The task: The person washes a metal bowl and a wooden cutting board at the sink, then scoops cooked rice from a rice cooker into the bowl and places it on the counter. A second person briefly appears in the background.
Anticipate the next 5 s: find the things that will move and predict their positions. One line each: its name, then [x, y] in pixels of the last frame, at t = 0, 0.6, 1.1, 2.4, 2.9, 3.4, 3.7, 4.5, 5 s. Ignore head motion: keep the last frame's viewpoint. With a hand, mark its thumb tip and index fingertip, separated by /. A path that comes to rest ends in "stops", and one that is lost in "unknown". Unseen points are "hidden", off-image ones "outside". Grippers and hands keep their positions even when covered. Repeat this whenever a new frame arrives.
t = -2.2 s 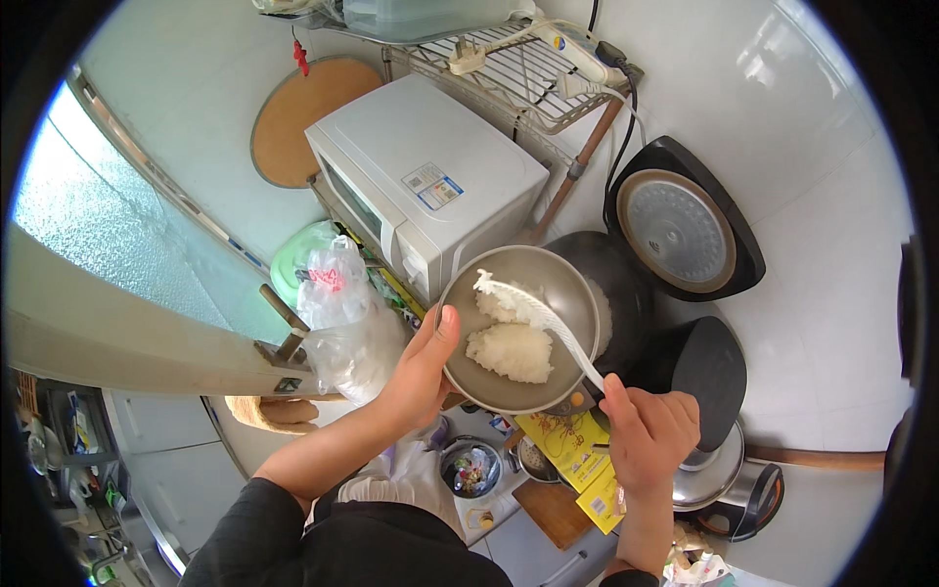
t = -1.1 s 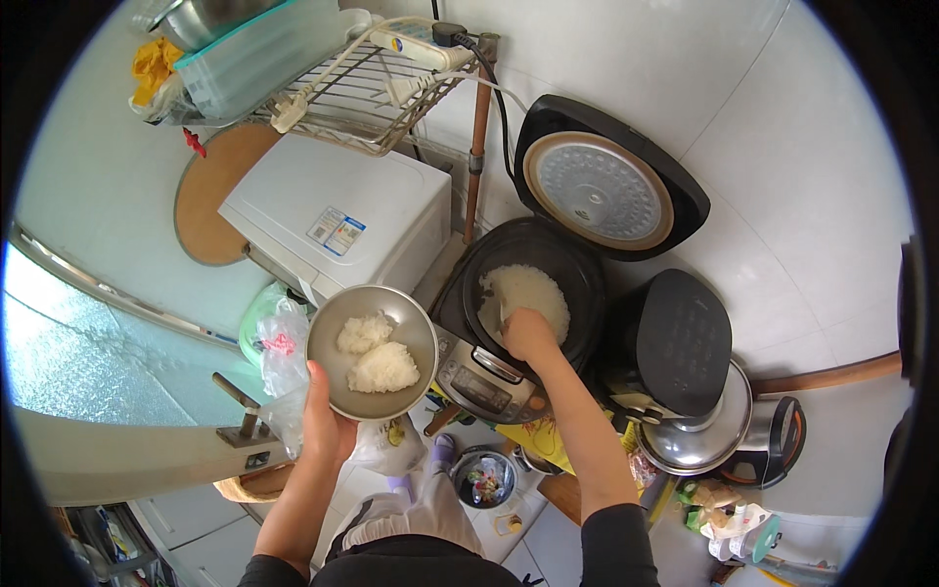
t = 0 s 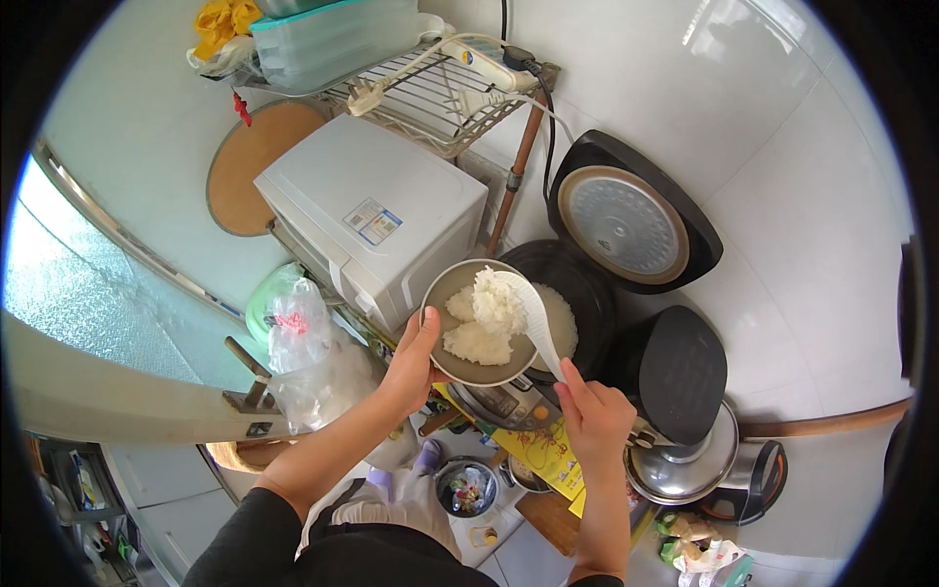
stainless steel bowl: [481, 321] [471, 336] [479, 342] [456, 339] [440, 333] [374, 422] [280, 494] [207, 565] [226, 559]
white plastic rice paddle: [534, 318] [524, 322] [535, 326] [476, 347] [514, 327] [532, 338] [552, 335] [579, 295] [578, 297]
left hand: [428, 308]/[443, 307] [424, 323]/[428, 311] [424, 327]/[436, 322] [429, 348]/[409, 316] [387, 336]/[409, 327] [300, 421]/[343, 406] [222, 498]/[258, 468] [172, 581]/[193, 543] [176, 579]/[204, 539]
right hand: [561, 387]/[566, 362] [549, 389]/[554, 368] [562, 391]/[565, 366] [496, 398]/[493, 374] [556, 389]/[546, 368] [546, 339]/[551, 332] [562, 332]/[567, 326] [608, 298]/[604, 304] [592, 302]/[593, 318]

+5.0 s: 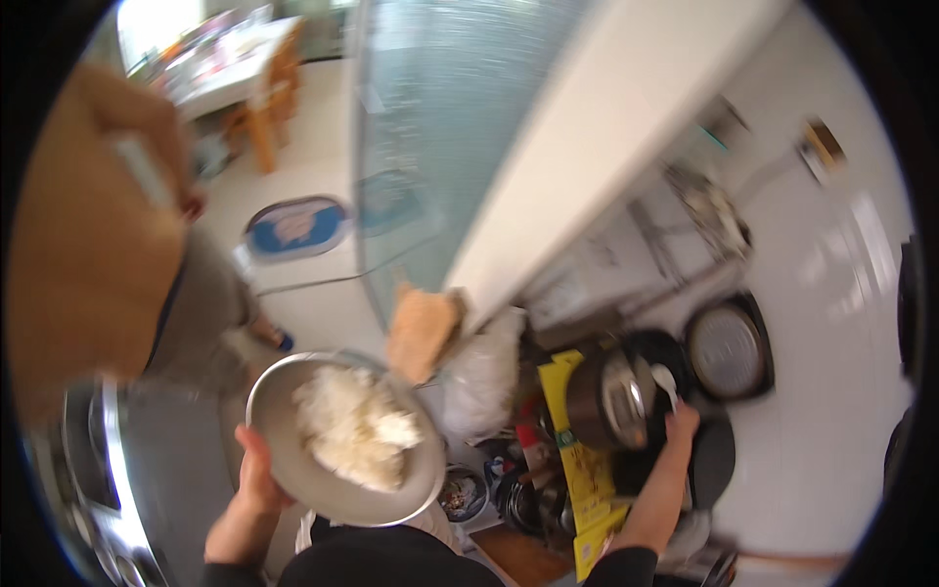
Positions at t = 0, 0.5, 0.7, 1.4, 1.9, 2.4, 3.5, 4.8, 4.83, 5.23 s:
stainless steel bowl: [346, 437] [505, 444] [529, 436] [554, 421] [576, 395] [641, 359] [506, 437] [210, 395] [209, 392] [163, 273]
white plastic rice paddle: [668, 386] [653, 385] [659, 384] [635, 380] [652, 383] [676, 378] [643, 405] hidden hidden hidden
left hand: [234, 428]/[310, 400] [453, 404]/[472, 407] [487, 394]/[495, 402] [528, 374]/[527, 387] [561, 354]/[558, 364] [634, 330]/[619, 335] [473, 404]/[473, 403] [157, 413]/[185, 402] [156, 412]/[185, 400] [182, 403]/[205, 403]
right hand: [674, 394]/[669, 405] [659, 395]/[658, 398] [661, 394]/[661, 396] [642, 389]/[640, 393] [663, 404]/[657, 403] [679, 434]/[691, 426] [655, 403]/[659, 410] [491, 453]/[511, 441] [492, 451]/[511, 438] [437, 427]/[453, 417]

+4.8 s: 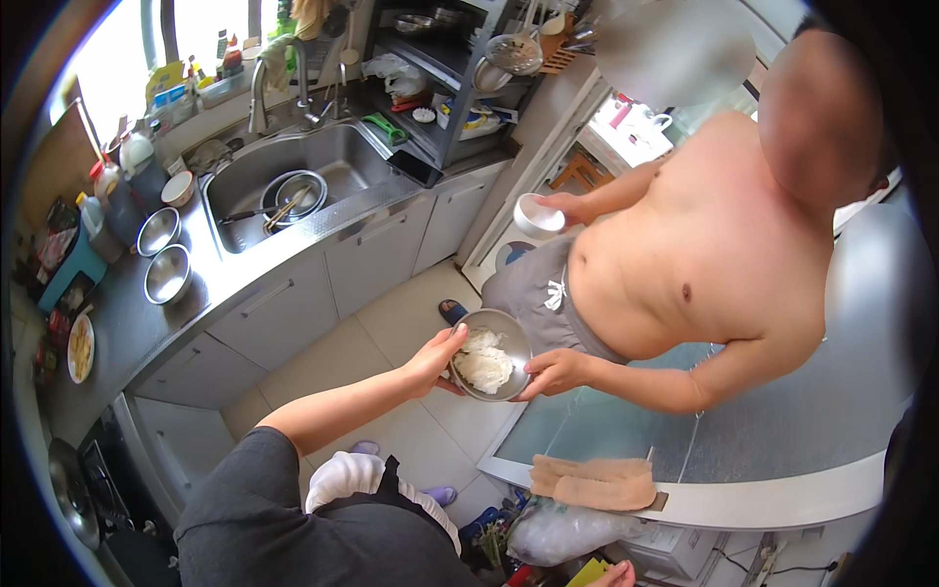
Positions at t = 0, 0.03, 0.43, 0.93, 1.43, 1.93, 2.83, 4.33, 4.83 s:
stainless steel bowl: [489, 355] [490, 354] [566, 267] [566, 267] hidden hidden hidden hidden hidden
stainless steel bowl: [167, 274] [167, 274] [167, 274] [173, 280] [192, 230] [404, 294] [570, 548] [592, 558] [618, 565]
left hand: [465, 325]/[468, 334] [466, 323]/[469, 333] [459, 328]/[458, 341] [185, 292]/[198, 299] [201, 264]/[207, 257] [384, 308]/[388, 282] [538, 535]/[543, 529] [576, 538]/[568, 535] [609, 538]/[598, 536]
right hand: [626, 561]/[629, 563] [627, 560]/[630, 562] [637, 533]/[636, 533] [585, 463]/[589, 462] [544, 483]/[551, 479] [576, 551]/[575, 551] outside outside outside

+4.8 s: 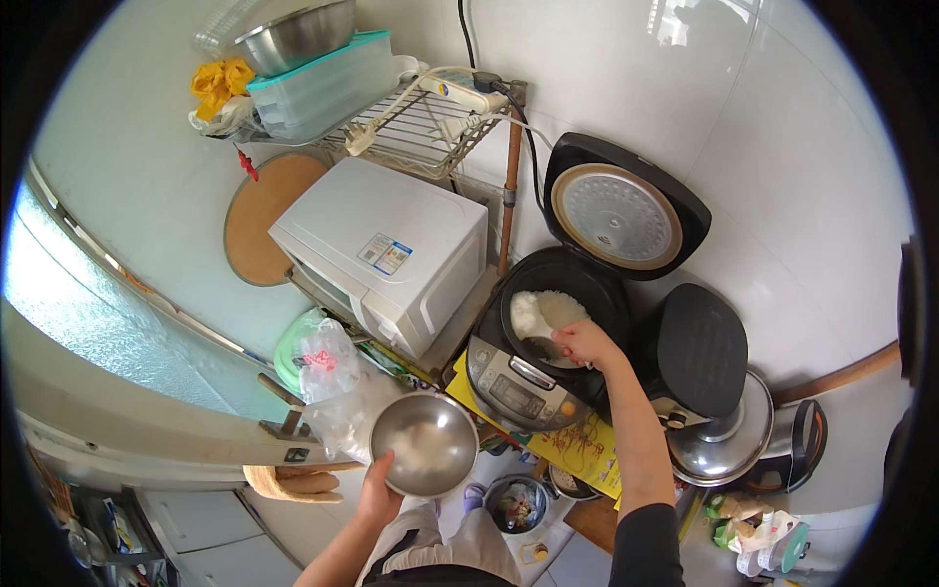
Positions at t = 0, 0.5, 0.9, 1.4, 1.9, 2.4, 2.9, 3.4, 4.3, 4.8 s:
stainless steel bowl: [424, 445] [479, 316] [522, 329] [502, 324] [443, 332] [435, 339] [439, 331] [514, 320] [521, 336] [504, 337]
white plastic rice paddle: [534, 323] [583, 311] [550, 325] [573, 294] [555, 308] [541, 314] [550, 329] [585, 301] [553, 336] [522, 339]
left hand: [387, 453]/[403, 443] [449, 314]/[449, 319] [481, 319]/[496, 327] [453, 316]/[485, 319] [391, 329]/[428, 327] [379, 337]/[417, 336] [386, 327]/[423, 326] [468, 307]/[493, 319] [469, 324]/[499, 329] [456, 333]/[477, 330]
right hand: [554, 335]/[563, 351] [607, 339]/[600, 351] [573, 372]/[575, 352] [593, 339]/[592, 326] [566, 326]/[567, 328] [551, 333]/[550, 333] [563, 339]/[566, 354] [604, 344]/[604, 328] [585, 382]/[583, 358] [544, 390]/[543, 369]

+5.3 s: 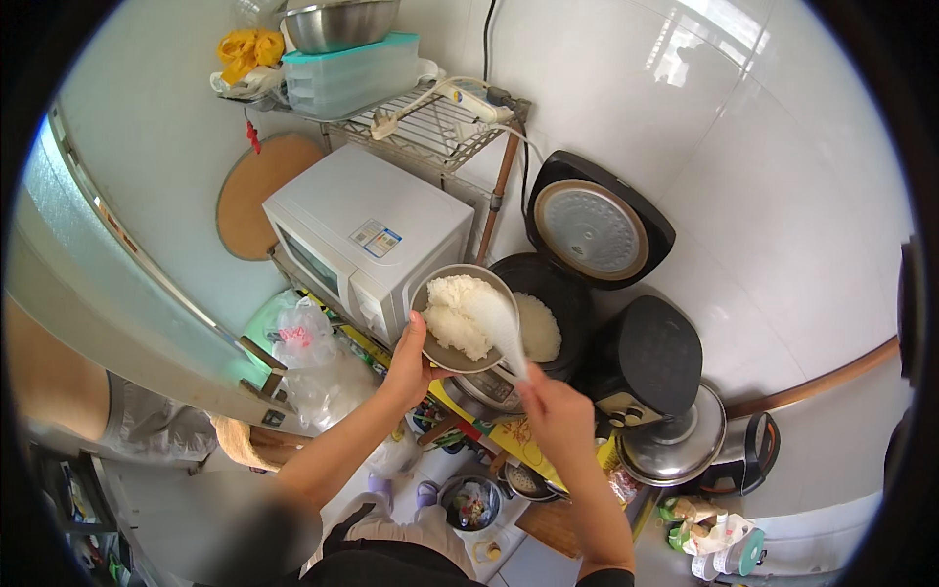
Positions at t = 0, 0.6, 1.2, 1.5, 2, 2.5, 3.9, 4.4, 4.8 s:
stainless steel bowl: [464, 318] [374, 377] [326, 465] [302, 512] [221, 578] outside hidden hidden hidden
white plastic rice paddle: [505, 333] [531, 331] hidden hidden hidden hidden hidden hidden hidden
left hand: [410, 313]/[444, 313] [283, 370]/[352, 348] unknown
right hand: [523, 387]/[527, 363] [544, 346]/[550, 339] [545, 339]/[547, 330] [538, 333]/[540, 326] [490, 372]/[498, 357] [307, 488]/[308, 468] [203, 547]/[206, 537] [215, 557]/[217, 547] [216, 585]/[216, 573]

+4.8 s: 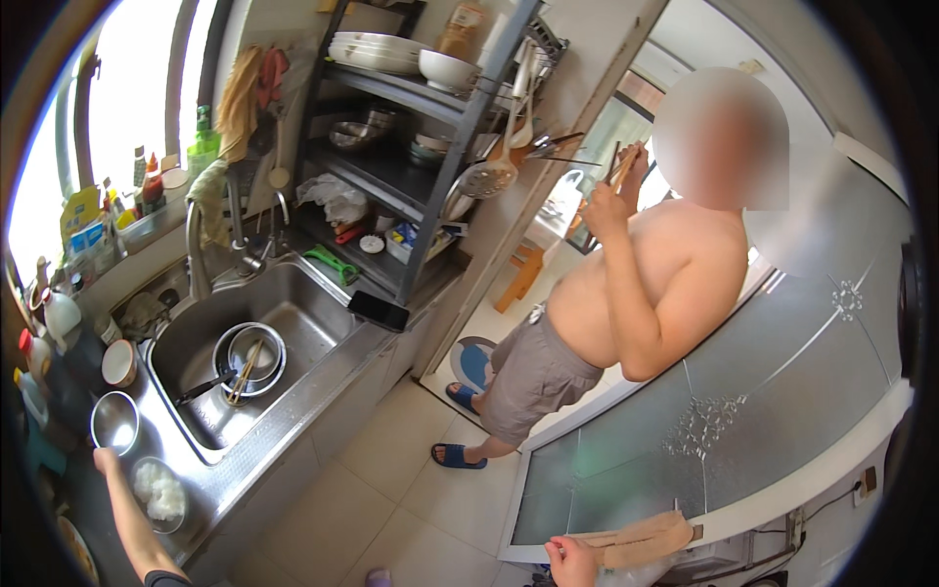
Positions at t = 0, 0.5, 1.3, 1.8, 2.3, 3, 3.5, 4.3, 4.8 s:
stainless steel bowl: [114, 423] [107, 326] outside outside outside outside outside [702, 575] [698, 575]
left hand: [106, 443]/[107, 446] [94, 360]/[80, 332] outside/[553, 577] outside outside outside outside [690, 567]/[683, 563] [687, 566]/[679, 566]
right hand: [550, 545]/[556, 539] [552, 558]/[557, 557] outside outside outside outside outside outside outside

